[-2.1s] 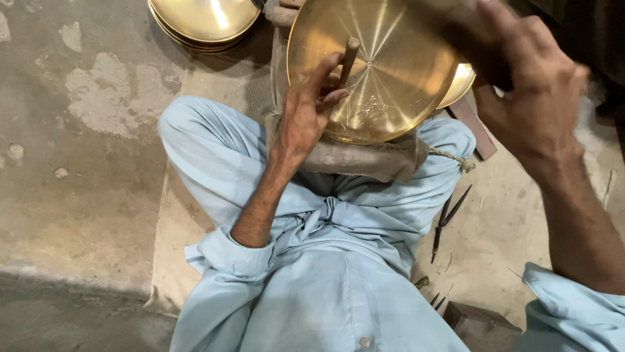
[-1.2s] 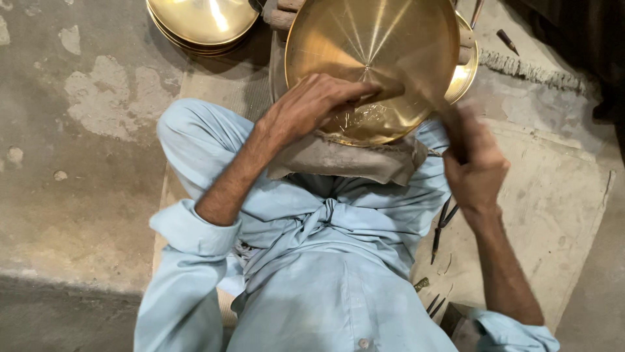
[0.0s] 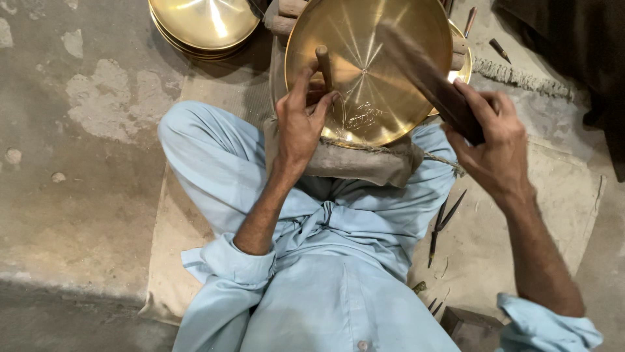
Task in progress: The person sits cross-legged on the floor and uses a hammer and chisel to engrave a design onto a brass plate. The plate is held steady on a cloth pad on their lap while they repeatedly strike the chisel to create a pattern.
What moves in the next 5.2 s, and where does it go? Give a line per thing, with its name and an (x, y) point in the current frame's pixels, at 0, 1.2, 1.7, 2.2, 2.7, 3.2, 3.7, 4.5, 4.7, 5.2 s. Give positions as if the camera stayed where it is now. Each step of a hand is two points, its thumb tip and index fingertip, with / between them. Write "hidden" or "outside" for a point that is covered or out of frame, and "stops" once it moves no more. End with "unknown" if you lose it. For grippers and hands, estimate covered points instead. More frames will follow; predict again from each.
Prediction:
small metal chisel: (326, 72) (326, 76) (326, 79) (322, 79) (332, 81) (346, 78) (363, 87) (375, 101) (375, 109) (377, 121)
dark wooden mallet stick: (444, 93) (426, 33) (420, 34) (417, 36) (425, 40) (450, 59) (453, 84) (489, 105) (471, 138) (463, 171)
left hand: (334, 91)/(320, 55) (337, 91)/(322, 63) (336, 96)/(320, 68) (338, 94)/(319, 71) (342, 99)/(327, 72) (342, 104)/(339, 70) (345, 110)/(359, 73) (348, 114)/(376, 85) (353, 113)/(379, 96) (357, 110)/(390, 103)
right hand: (446, 130)/(462, 87) (440, 53)/(430, 14) (450, 44)/(423, 16) (437, 42)/(414, 17) (445, 53)/(433, 13) (476, 62)/(454, 25) (477, 95)/(472, 62) (457, 139)/(483, 117) (456, 152)/(485, 121) (434, 171)/(463, 158)

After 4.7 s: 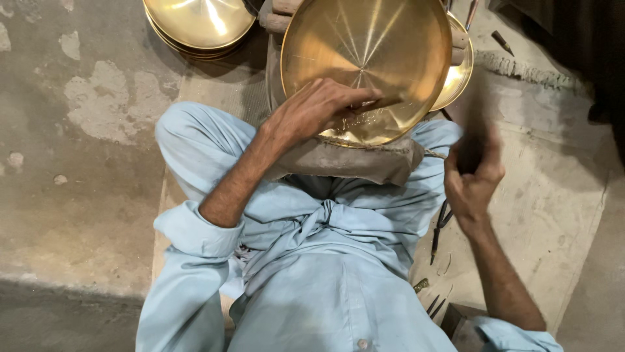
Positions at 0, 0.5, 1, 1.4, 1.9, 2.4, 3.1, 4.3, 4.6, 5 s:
small metal chisel: (375, 105) (378, 117) (373, 97) (371, 102) (374, 99) (363, 79) (328, 78) stops
dark wooden mallet stick: (474, 132) (465, 166) (446, 134) (465, 141) (449, 150) (466, 101) (433, 36) (433, 27) (438, 40) (440, 32)
left hand: (353, 109)/(379, 91) (358, 106)/(390, 99) (356, 112)/(383, 78) (348, 118)/(376, 85) (347, 98)/(373, 86) (344, 103)/(357, 66) (339, 95)/(320, 66) (338, 91)/(317, 62) (339, 91)/(319, 63) (343, 91)/(326, 68)
right hand: (458, 146)/(488, 114) (436, 166)/(466, 153) (436, 171)/(454, 139) (430, 165)/(444, 150) (434, 161)/(445, 140) (457, 122)/(475, 71) (461, 50)/(438, 4) (446, 44)/outside (457, 42)/(431, 18) (471, 46)/outside

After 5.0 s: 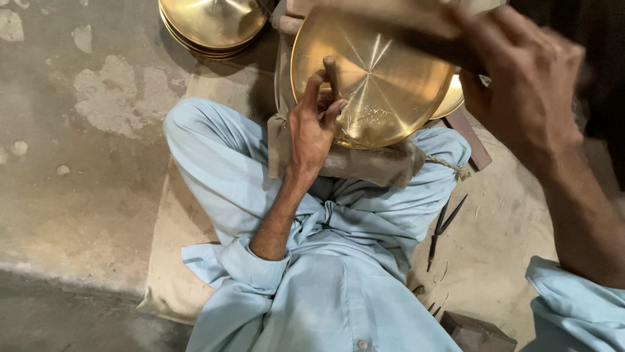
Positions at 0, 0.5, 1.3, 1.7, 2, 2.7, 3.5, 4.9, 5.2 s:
small metal chisel: (333, 82) (341, 85) (364, 86) (357, 84) (348, 84) (340, 86) (341, 87) (363, 90) (372, 98)
dark wooden mallet stick: (444, 44) (452, 75) (453, 81) (464, 79) (458, 71) (448, 59) (450, 75) (487, 71) (476, 110)
left hand: (347, 97)/(331, 74) (342, 102)/(339, 67) (348, 108)/(361, 71) (343, 108)/(352, 73) (341, 107)/(340, 70) (343, 108)/(334, 75) (345, 106)/(333, 69) (352, 110)/(363, 76) (354, 116)/(369, 78)
right hand: (473, 59)/(455, 12) (474, 97)/(462, 47) (480, 100)/(473, 67) (471, 101)/(466, 80) (482, 79)/(452, 46) (469, 81)/(444, 38) (476, 93)/(457, 49) (481, 104)/(506, 51) (475, 131)/(482, 95)

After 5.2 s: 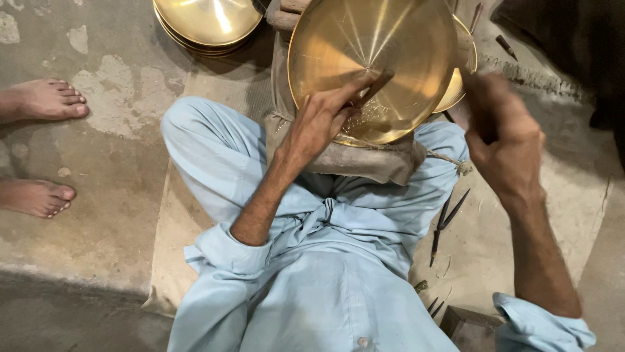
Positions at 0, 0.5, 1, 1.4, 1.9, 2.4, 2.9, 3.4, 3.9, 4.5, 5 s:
small metal chisel: (372, 92) (383, 107) (382, 107) (346, 83) (339, 83) (335, 85) (334, 84) (339, 84) (344, 84) (350, 81) (364, 87)
dark wooden mallet stick: (478, 103) (442, 126) (443, 131) (458, 126) (453, 81) (444, 38) (436, 34) (442, 45) (456, 52) (469, 53) (479, 66)
left hand: (354, 111)/(369, 72) (349, 114)/(384, 90) (348, 110)/(384, 91) (347, 97)/(354, 69) (342, 104)/(328, 66) (341, 102)/(330, 71) (344, 104)/(330, 74) (347, 105)/(336, 75) (344, 106)/(339, 72) (348, 109)/(344, 72) (349, 110)/(360, 71)
right hand: (477, 124)/(484, 87) (452, 159)/(463, 123) (449, 159)/(462, 120) (455, 158)/(476, 116) (461, 104)/(452, 64) (464, 56)/(450, 17) (455, 58)/(445, 21) (468, 58)/(449, 20) (470, 64)/(459, 31) (475, 86)/(474, 35) (471, 100)/(494, 42)

